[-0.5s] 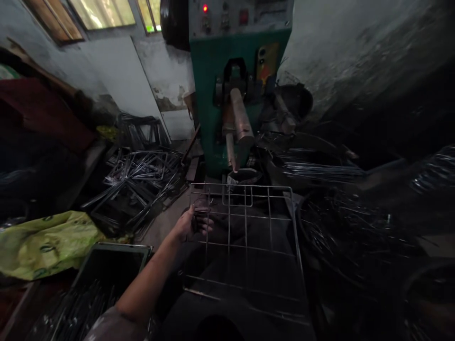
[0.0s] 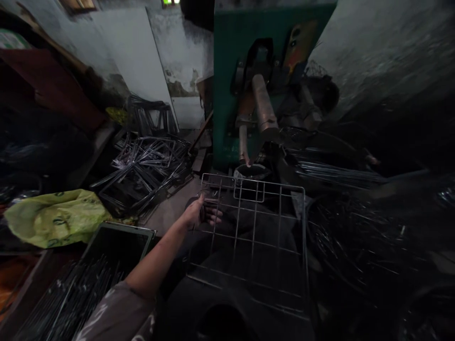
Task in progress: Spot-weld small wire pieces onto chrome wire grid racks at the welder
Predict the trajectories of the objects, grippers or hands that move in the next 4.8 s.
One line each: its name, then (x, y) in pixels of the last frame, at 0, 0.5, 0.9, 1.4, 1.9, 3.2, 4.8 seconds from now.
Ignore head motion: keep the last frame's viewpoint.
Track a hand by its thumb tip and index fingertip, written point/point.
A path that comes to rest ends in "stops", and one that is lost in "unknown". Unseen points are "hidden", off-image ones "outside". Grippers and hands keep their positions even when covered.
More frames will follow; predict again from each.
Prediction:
chrome wire grid rack: (250, 236) (258, 235) (256, 236) (259, 238) (258, 238) (261, 230) (262, 214)
left hand: (203, 195)/(217, 201) (214, 190)/(228, 198) (212, 191)/(226, 199) (213, 193)/(227, 201) (212, 194)/(226, 201) (216, 189)/(229, 196) (220, 179)/(233, 185)

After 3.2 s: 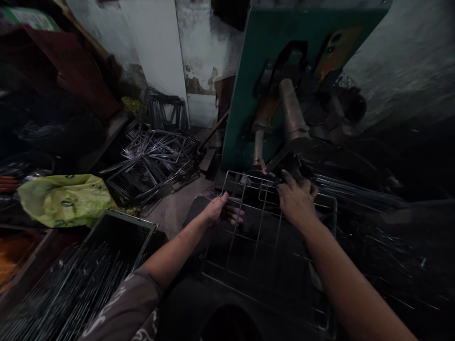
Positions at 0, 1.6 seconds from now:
chrome wire grid rack: (272, 242) (273, 225)
left hand: (227, 193)/(240, 201) (233, 182)/(245, 191)
right hand: (280, 190)/(277, 190) (282, 178)/(279, 177)

